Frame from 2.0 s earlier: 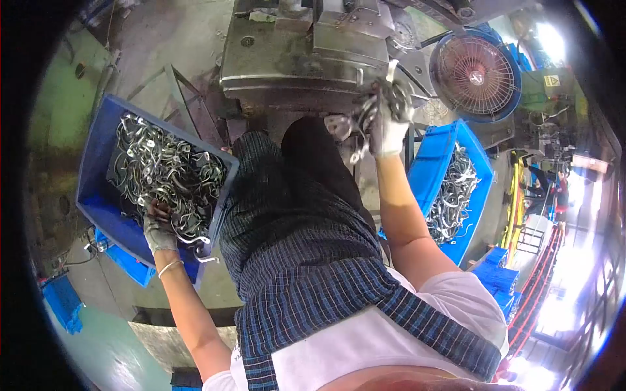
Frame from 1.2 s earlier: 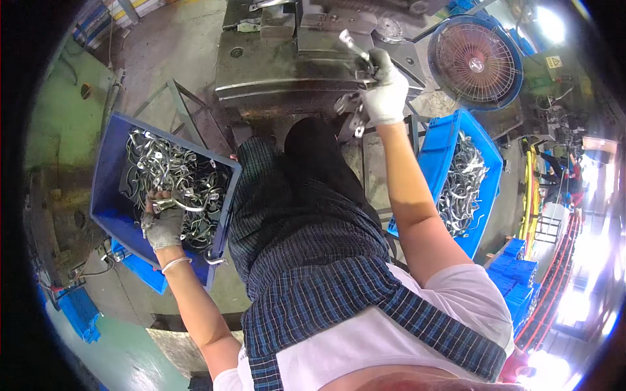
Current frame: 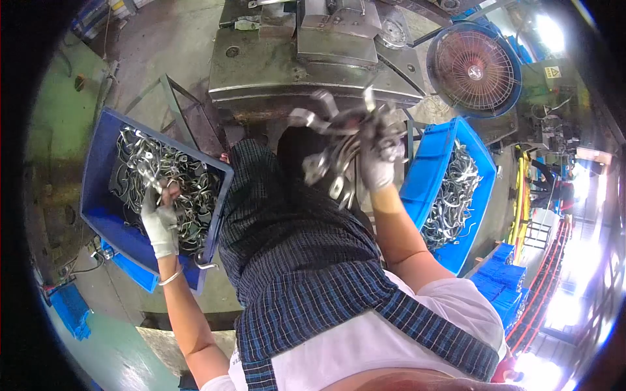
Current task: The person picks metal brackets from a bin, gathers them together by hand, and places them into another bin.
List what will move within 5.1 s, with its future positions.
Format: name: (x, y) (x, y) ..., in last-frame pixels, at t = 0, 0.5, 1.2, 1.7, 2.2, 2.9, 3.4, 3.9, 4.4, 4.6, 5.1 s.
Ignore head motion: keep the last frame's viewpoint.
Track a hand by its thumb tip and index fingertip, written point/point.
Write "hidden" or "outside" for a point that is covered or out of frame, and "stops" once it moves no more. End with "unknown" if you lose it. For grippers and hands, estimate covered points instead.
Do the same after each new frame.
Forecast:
bunch of metal brackets: (347, 137) (367, 90) (447, 135) (474, 174) hidden hidden hidden hidden hidden hidden hidden
handful of metal brackets: (156, 183) (151, 185) (163, 227) (178, 198) (275, 179) (251, 168) (192, 194) (139, 214) hidden hidden hidden
bunch of metal brackets: hidden hidden hidden hidden hidden (323, 127) (370, 60) (376, 65) (321, 123) (370, 85) (362, 70)
curved metal bracket: (204, 265) (204, 265) (204, 265) (204, 265) (204, 265) (204, 265) (204, 265) (204, 265) (204, 264) (199, 268) (184, 201)
left hand: (167, 188)/(164, 180) (156, 196)/(155, 193) (160, 227)/(160, 208) (175, 196)/(176, 184) (275, 170)/(275, 165) (235, 162)/(252, 165) (203, 209)/(198, 203) (146, 211)/(150, 207) (207, 261)/(194, 242) (205, 274)/(195, 259) (178, 200)/(182, 196)
right hand: (359, 127)/(356, 108) (376, 76)/(379, 66) (447, 137)/(457, 131) (472, 172)/(474, 165) (304, 185)/(308, 179) (335, 151)/(325, 146) (368, 68)/(362, 71) (360, 81)/(362, 71) (336, 114)/(326, 116) (384, 78)/(384, 69) (365, 66)/(372, 54)

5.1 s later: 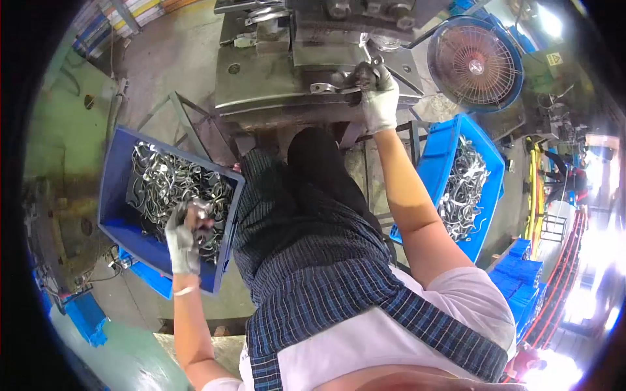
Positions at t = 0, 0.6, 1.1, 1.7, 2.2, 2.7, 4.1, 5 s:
bunch of metal brackets: (354, 76) (270, 188) (360, 90) (360, 87) (335, 113) (218, 238) (360, 91) (335, 116)
curved metal bracket: (199, 208) (257, 157) hidden hidden hidden hidden hidden hidden
handful of metal brackets: hidden hidden (183, 203) (187, 205) (193, 232) (172, 228) (190, 229) (176, 208)
left hand: (192, 208)/(195, 204) (228, 175)/(237, 165) (198, 203)/(179, 209) (192, 210)/(180, 210) (186, 238)/(185, 232) (179, 235)/(171, 227) (177, 222)/(184, 218) (175, 212)/(179, 208)
right hand: (357, 72)/(362, 60) (293, 178)/(272, 161) (362, 90)/(366, 73) (368, 88)/(366, 75) (348, 97)/(335, 79) (199, 238)/(197, 235) (364, 91)/(364, 76) (333, 112)/(336, 75)

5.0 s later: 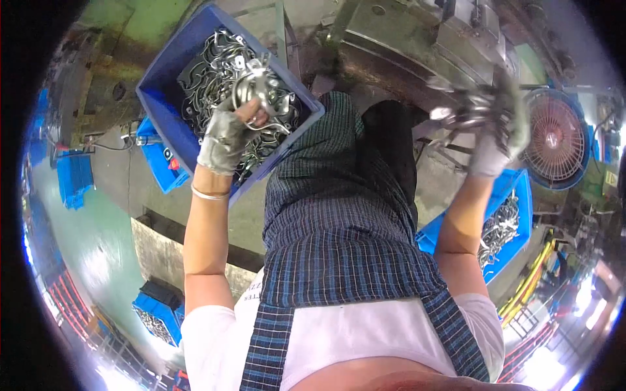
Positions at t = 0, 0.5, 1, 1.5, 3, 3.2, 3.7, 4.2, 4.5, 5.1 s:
bunch of metal brackets: (477, 108) (353, 131) (473, 104) (477, 99) hidden hidden hidden hidden hidden hidden
handful of metal brackets: (259, 96) (258, 93) (241, 102) (272, 100) (272, 120) (267, 110) (322, 100) (373, 83) (328, 97) (352, 108)
bunch of metal brackets: hidden hidden hidden hidden (493, 109) (487, 86) (489, 82) (381, 122) (482, 119) (479, 95)
left hand: (257, 99)/(262, 98) (263, 114)/(259, 101) (244, 114)/(239, 102) (267, 111)/(265, 104) (275, 124)/(279, 123) (270, 116)/(275, 113) (324, 118)/(323, 96) (375, 95)/(378, 98) (331, 98)/(335, 102) (347, 106)/(352, 106)
right hand: (479, 103)/(494, 78) (356, 129)/(356, 105) (482, 91)/(494, 84) (480, 99)/(495, 90) (487, 109)/(484, 100) (481, 89)/(482, 83) (484, 87)/(491, 77) (385, 117)/(386, 96) (488, 114)/(480, 105) (486, 88)/(487, 80)

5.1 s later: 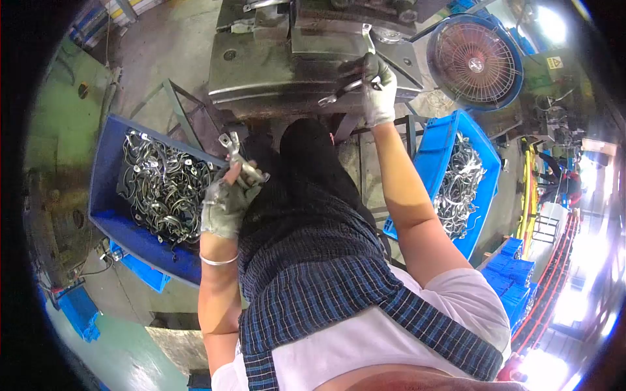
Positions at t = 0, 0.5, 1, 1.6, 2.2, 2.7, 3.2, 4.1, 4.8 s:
handful of metal brackets: (242, 164) (268, 141) (221, 157) (239, 166) hidden hidden hidden hidden hidden
bunch of metal brackets: (357, 76) (297, 176) (369, 90) (369, 66) (327, 130) (358, 80) (358, 93) (269, 182) (351, 85)
handful of metal brackets: hidden hidden hidden hidden hidden (181, 202) (192, 213) (184, 223) (182, 197)
left hand: (235, 166)/(243, 161) (263, 146)/(268, 139) (223, 163)/(222, 163) (251, 176)/(251, 173) (197, 201)/(189, 197) (194, 203)/(190, 205) (193, 211)/(194, 208) (168, 213)/(175, 210) (173, 196)/(176, 197)
right hand: (360, 65)/(359, 55) (292, 161)/(278, 133) (368, 80)/(369, 66) (364, 72)/(369, 60) (324, 123)/(318, 113) (362, 64)/(361, 58) (358, 81)/(366, 61) (276, 175)/(260, 162) (356, 74)/(358, 61)

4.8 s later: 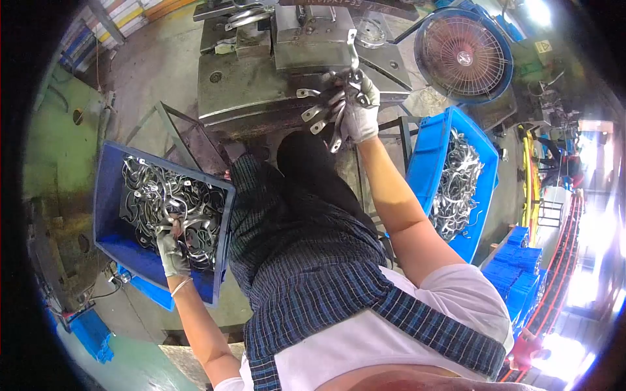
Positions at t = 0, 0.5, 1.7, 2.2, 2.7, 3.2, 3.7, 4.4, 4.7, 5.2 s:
bunch of metal brackets: (337, 96) (436, 118) hidden hidden hidden hidden hidden hidden hidden hidden
handful of metal brackets: (184, 220) (185, 248) (283, 186) (275, 230) (278, 224) (258, 202) (246, 212) (245, 238) (242, 225) (247, 197)
bunch of metal brackets: hidden hidden hidden (338, 174) (353, 59) (339, 77) (337, 133) (354, 117) (344, 75) (342, 75)
left hand: (175, 219)/(178, 220) (180, 245)/(168, 230) (282, 169)/(288, 173) (272, 212)/(279, 207) (270, 214)/(269, 200) (243, 182)/(249, 179) (236, 181)/(247, 182) (235, 215)/(245, 218) (236, 213)/(241, 213) (229, 176)/(244, 176)
right hand: (341, 84)/(342, 71) (439, 112)/(447, 100) (295, 185)/(285, 178) (346, 170)/(330, 183) (348, 68)/(343, 73) (343, 86)/(342, 75) (343, 127)/(334, 116) (359, 121)/(353, 109) (345, 82)/(346, 76) (345, 81)/(346, 68)

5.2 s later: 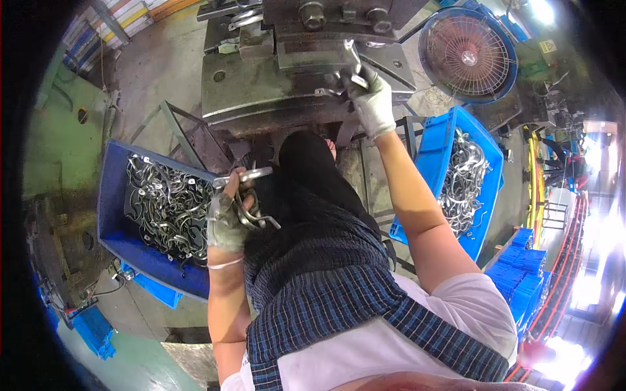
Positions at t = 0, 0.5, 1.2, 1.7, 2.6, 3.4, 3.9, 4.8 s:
handful of metal brackets: (249, 195) (262, 194) (217, 207) (231, 194) (281, 162) (218, 216) (242, 175) hidden
bunch of metal brackets: (345, 74) (303, 171) (346, 84) (345, 78) (304, 188) (353, 95) (298, 203) (347, 92)
left hand: (232, 175)/(247, 175) (259, 165)/(268, 160) (224, 212)/(211, 193) (236, 202)/(236, 201) (281, 166)/(281, 150) (192, 190)/(199, 178) (199, 157)/(206, 140) (181, 228)/(184, 225)
right hand: (348, 80)/(349, 67) (314, 161)/(302, 148) (356, 79)/(356, 71) (345, 74)/(350, 63) (297, 156)/(286, 132) (355, 77)/(360, 63) (297, 174)/(278, 152) (351, 79)/(353, 73)

